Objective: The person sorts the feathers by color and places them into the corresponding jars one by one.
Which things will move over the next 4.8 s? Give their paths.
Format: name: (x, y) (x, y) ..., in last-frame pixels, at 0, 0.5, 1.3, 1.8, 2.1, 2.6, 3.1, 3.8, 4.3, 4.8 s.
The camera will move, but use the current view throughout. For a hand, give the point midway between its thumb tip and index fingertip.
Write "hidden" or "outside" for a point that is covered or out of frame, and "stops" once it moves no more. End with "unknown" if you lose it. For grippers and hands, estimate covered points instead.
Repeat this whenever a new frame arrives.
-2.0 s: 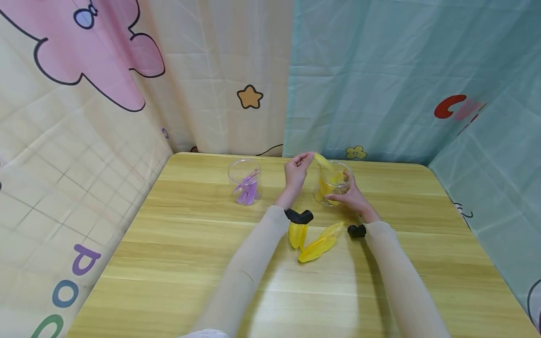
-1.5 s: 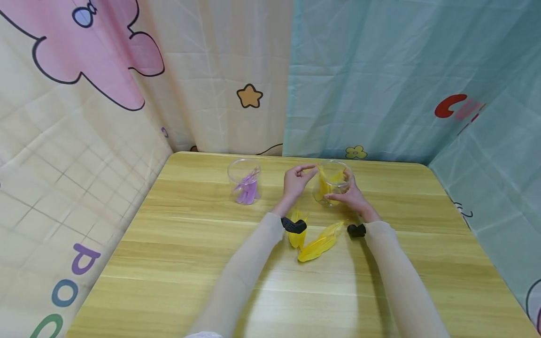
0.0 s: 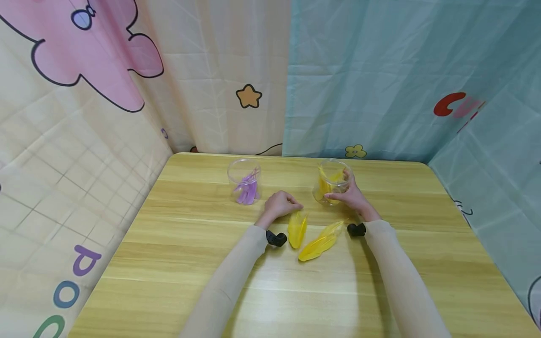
broad yellow feather: (295, 230) (294, 223) (319, 168) (334, 169) (333, 178) hidden hidden hidden hidden hidden
narrow yellow feather: (303, 230) (303, 230) (303, 230) (303, 230) (303, 230) (303, 230) (303, 230) (298, 229) (300, 232) (291, 228)
left hand: (299, 207) (301, 200) (313, 147) (327, 152) (328, 164) (315, 174) (306, 205) (307, 216) (305, 218) (302, 219)

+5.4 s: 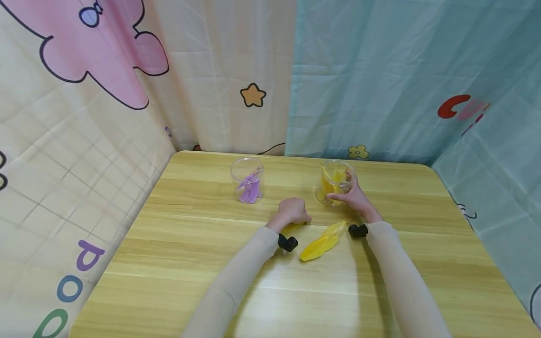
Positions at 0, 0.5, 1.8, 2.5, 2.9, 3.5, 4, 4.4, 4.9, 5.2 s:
narrow yellow feather: (298, 225) (301, 222) (230, 165) (230, 165) (230, 165) (226, 164) (228, 139) (291, 147) (337, 174) (339, 174)
left hand: (303, 221) (307, 206) (302, 173) (234, 161) (211, 164) (213, 171) (212, 151) (267, 144) (315, 156) (317, 158)

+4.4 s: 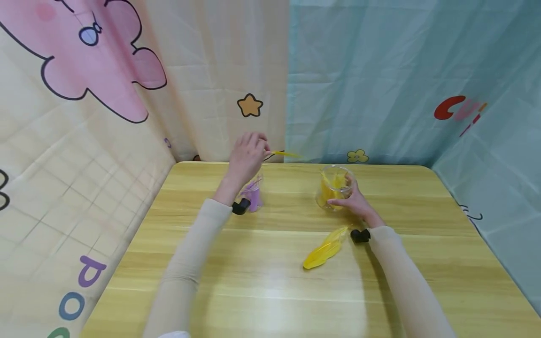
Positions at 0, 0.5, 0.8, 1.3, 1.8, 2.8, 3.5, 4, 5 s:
narrow yellow feather: (286, 154) (333, 179) (335, 178) hidden hidden hidden hidden hidden hidden
pale yellow feather: (332, 240) (332, 240) (332, 240) (332, 240) (332, 240) (323, 207) (338, 179) (334, 183) hidden
left hand: (265, 150) (313, 161) (315, 162) (329, 202) (346, 227) (331, 192) (343, 164) (334, 177) (332, 236)

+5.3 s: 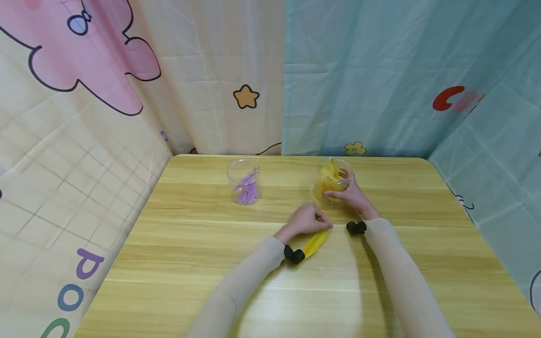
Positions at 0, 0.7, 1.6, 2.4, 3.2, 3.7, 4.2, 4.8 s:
broad yellow feather: (315, 243) (324, 219) (333, 169) hidden hidden hidden hidden hidden
slender yellow feather: hidden (307, 242) (307, 242) (307, 242) (317, 225) (322, 215) (334, 161) (337, 173)
left hand: (329, 228) (329, 192) (323, 149) (325, 224) (322, 237) (331, 197) (322, 144) (331, 159)

